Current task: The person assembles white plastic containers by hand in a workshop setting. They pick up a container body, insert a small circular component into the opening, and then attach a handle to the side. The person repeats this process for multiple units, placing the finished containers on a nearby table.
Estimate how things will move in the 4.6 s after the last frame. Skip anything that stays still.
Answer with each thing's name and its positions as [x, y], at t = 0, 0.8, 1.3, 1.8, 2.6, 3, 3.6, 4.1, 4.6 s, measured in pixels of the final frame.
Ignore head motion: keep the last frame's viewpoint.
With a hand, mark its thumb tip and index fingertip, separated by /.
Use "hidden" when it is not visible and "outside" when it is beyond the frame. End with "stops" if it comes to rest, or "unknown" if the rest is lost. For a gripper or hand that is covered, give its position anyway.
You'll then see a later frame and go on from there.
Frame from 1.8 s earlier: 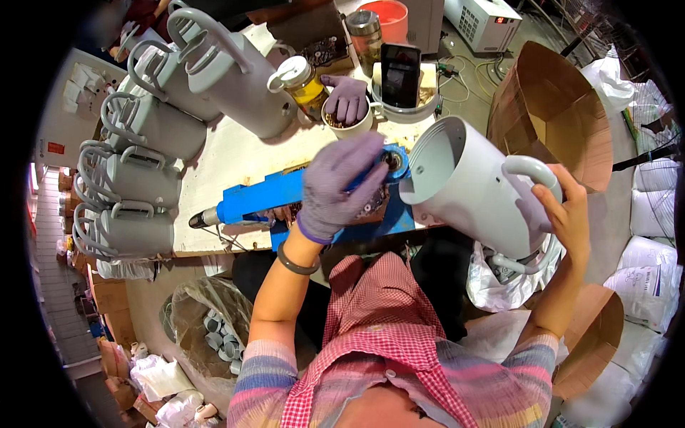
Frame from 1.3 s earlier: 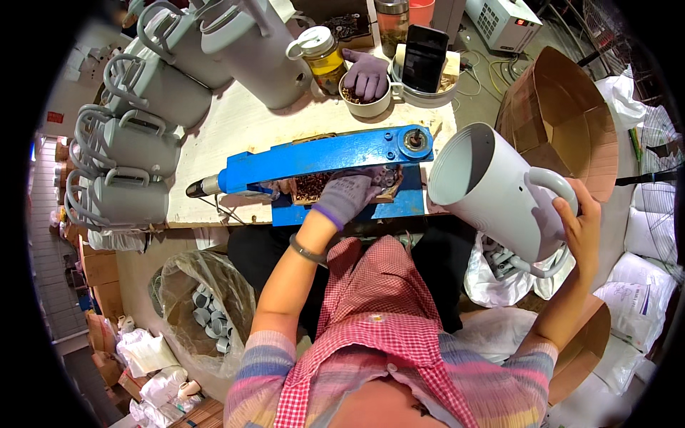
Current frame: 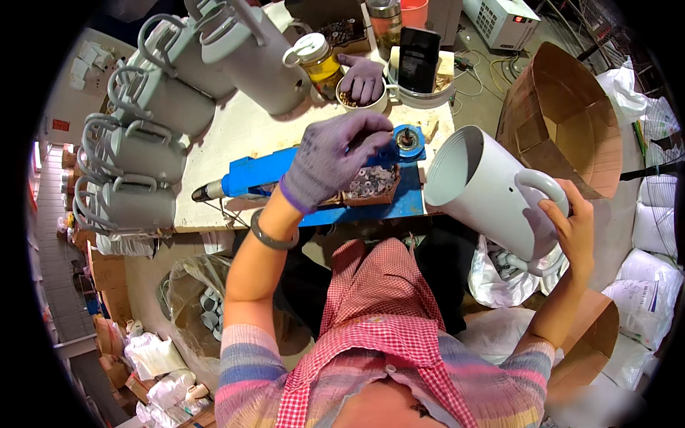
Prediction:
grey plastic flask body: [492, 195] [492, 196] [490, 199] [493, 203] [490, 192] [493, 187] [475, 150] [438, 135] [446, 137]
left hand: [383, 137]/[387, 125] [389, 138]/[396, 128] [366, 192]/[375, 177] [371, 195]/[373, 184] [327, 180]/[326, 168] [402, 142]/[405, 124] [383, 144]/[375, 109] [373, 148]/[387, 156] [343, 162]/[347, 133]
right hand: [543, 201]/[549, 185] [538, 200]/[546, 184] [538, 199]/[544, 184] [546, 206]/[551, 192] [545, 197]/[550, 184] [547, 184]/[550, 176] [514, 112]/[524, 116] [435, 108]/[462, 101] [486, 95]/[501, 98]

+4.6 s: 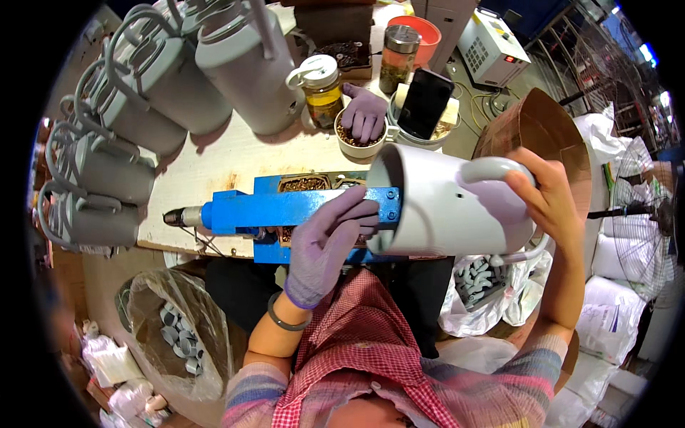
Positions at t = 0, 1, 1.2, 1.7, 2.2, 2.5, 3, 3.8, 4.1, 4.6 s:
grey plastic flask body: [455, 203] [493, 265] [487, 272] [496, 291] [495, 272] [479, 273] [484, 272] [478, 265] stops
left hand: [354, 221]/[357, 187] [433, 224]/[448, 215] [439, 225]/[454, 217] [421, 238]/[436, 234] [319, 223]/[331, 211] [334, 220]/[334, 210] [323, 247]/[322, 239] [416, 195]/[418, 179] [416, 197]/[420, 181] [361, 223]/[366, 185]
right hand: [505, 174]/[512, 172] [557, 209]/[566, 221] [523, 189]/[558, 205] [557, 185]/[582, 219] [597, 225]/[582, 243] [571, 247]/[561, 261] [558, 264]/[551, 273] [534, 265]/[530, 269] stops

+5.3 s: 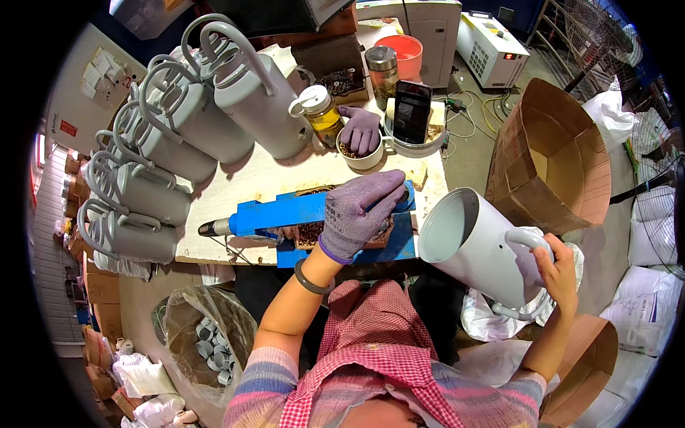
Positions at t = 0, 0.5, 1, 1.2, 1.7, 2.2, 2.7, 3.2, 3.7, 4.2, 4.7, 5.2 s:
grey plastic flask body: [479, 248] [473, 203] [426, 194] [423, 193] [411, 193] [407, 192] [415, 199] [442, 211] [440, 337] [417, 312] [323, 298] [279, 344]
round grey plastic base cap: hidden hidden hidden hidden hidden hidden hidden hidden hidden [525, 402] [423, 295] [333, 339]
left hand: [399, 194]/[400, 177] [374, 198]/[363, 164] [376, 193]/[384, 199] [377, 193]/[385, 198] [384, 204]/[382, 200] [391, 218]/[391, 198] [381, 190]/[396, 196] [369, 244]/[374, 204] [388, 293]/[399, 290] [341, 303]/[351, 286] [248, 319]/[246, 303] [218, 335]/[232, 324]
right hand: [534, 249]/[537, 252] [505, 164]/[519, 172] [409, 159]/[448, 159] [409, 167]/[449, 166] [420, 176]/[455, 172] [414, 184]/[451, 172] [410, 179]/[448, 171] [446, 165]/[468, 178] [527, 319]/[525, 310] [529, 412]/[528, 404] [416, 348]/[457, 293] [352, 388]/[337, 356]

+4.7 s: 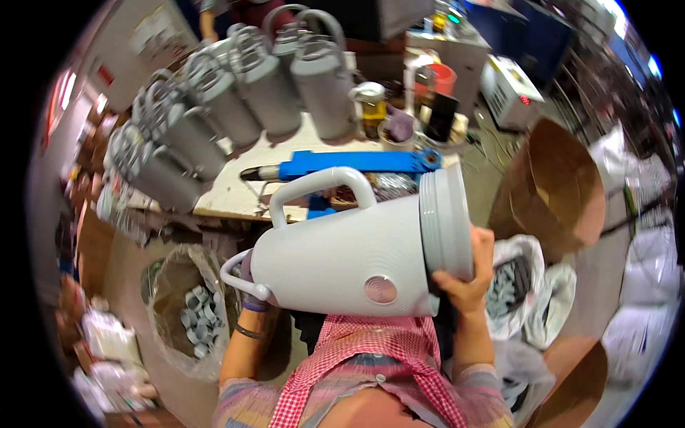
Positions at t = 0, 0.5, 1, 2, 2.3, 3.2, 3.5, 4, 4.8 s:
grey plastic flask body: [342, 257] [297, 278] [253, 276] [221, 325] [197, 308] [206, 299] stops
grey plastic flask body: [324, 91] [324, 91] [324, 91] [324, 91] [337, 89] [329, 199] [457, 240] [547, 242] [521, 249]
round grey plastic base cap: [447, 225] [372, 245] [347, 211] [273, 255] [171, 264] hidden hidden hidden hidden
left hand: [266, 259]/[268, 245] [226, 275]/[244, 267] [178, 309]/[181, 289] [156, 388]/[151, 381] [213, 357]/[217, 350] [215, 245]/[228, 226] [315, 245]/[330, 238] [364, 197]/[362, 189] [357, 198]/[356, 193]
right hand: [438, 277]/[473, 229] [374, 312]/[377, 255] [359, 224]/[351, 195] [247, 195]/[255, 177] [313, 39]/[334, 22] [433, 180]/[434, 124] [549, 226]/[556, 208] [577, 281]/[586, 274] [562, 279]/[567, 272]

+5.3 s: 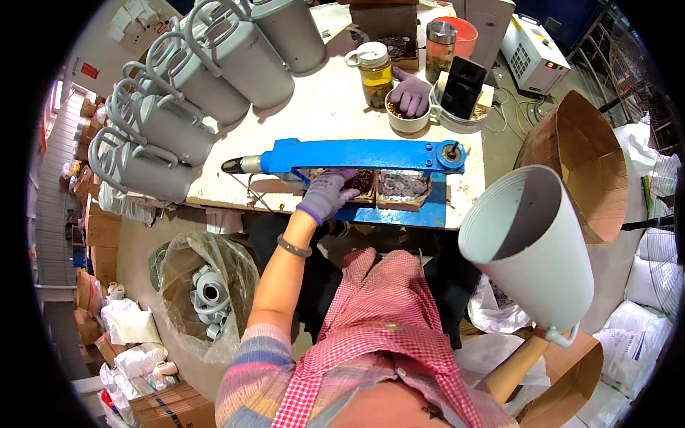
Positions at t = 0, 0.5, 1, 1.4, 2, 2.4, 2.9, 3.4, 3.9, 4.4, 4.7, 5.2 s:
grey plastic flask body: [530, 244] [523, 240] [507, 245] [503, 239] [505, 245] [507, 244] [507, 246] [510, 246] [509, 245] [518, 232] [522, 224] [487, 174]
bunch of small metal washers: hidden hidden hidden hidden [401, 185] [401, 163] [393, 153] [393, 153] hidden hidden hidden hidden
left hand: [357, 189]/[355, 174] [355, 189]/[353, 183] [452, 144]/[451, 134] [447, 152]/[447, 136] [391, 192]/[394, 184] [402, 170]/[404, 157] [366, 166]/[369, 141] [351, 175]/[353, 160] [441, 147]/[451, 136] [434, 145]/[450, 133] [455, 156]/[460, 136] [394, 168]/[407, 165]
right hand: [570, 296]/[574, 286] [570, 296]/[571, 284] [565, 299]/[564, 285] [565, 292]/[570, 281] [562, 298]/[565, 285] [567, 302]/[569, 292] [568, 302]/[575, 295] [569, 301]/[577, 293] [570, 303]/[574, 293] [591, 286]/[590, 270] [605, 271]/[601, 251] [592, 203]/[581, 182]

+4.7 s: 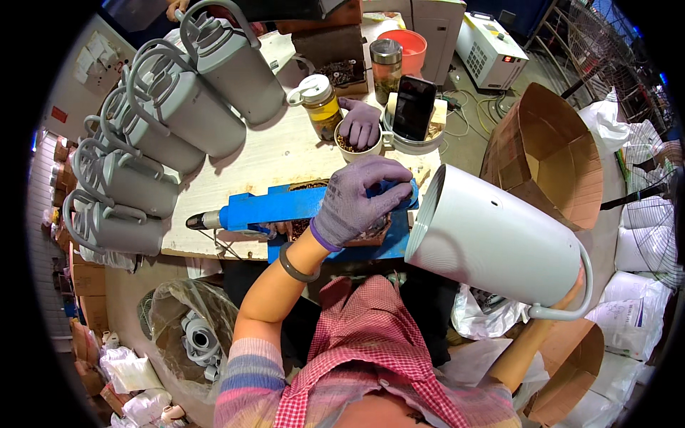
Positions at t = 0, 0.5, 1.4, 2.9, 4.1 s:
grey plastic flask body: [492, 235] [443, 202] [353, 195] [339, 198] [349, 193]
left hand: [405, 195]/[409, 172] [341, 222]/[357, 210] [261, 222]/[267, 214] [243, 234]/[247, 219] [252, 214]/[262, 205]
right hand: [584, 270]/[578, 251] [562, 210]/[549, 188] [467, 191]/[458, 171] [452, 193]/[443, 172] [464, 185]/[452, 170]

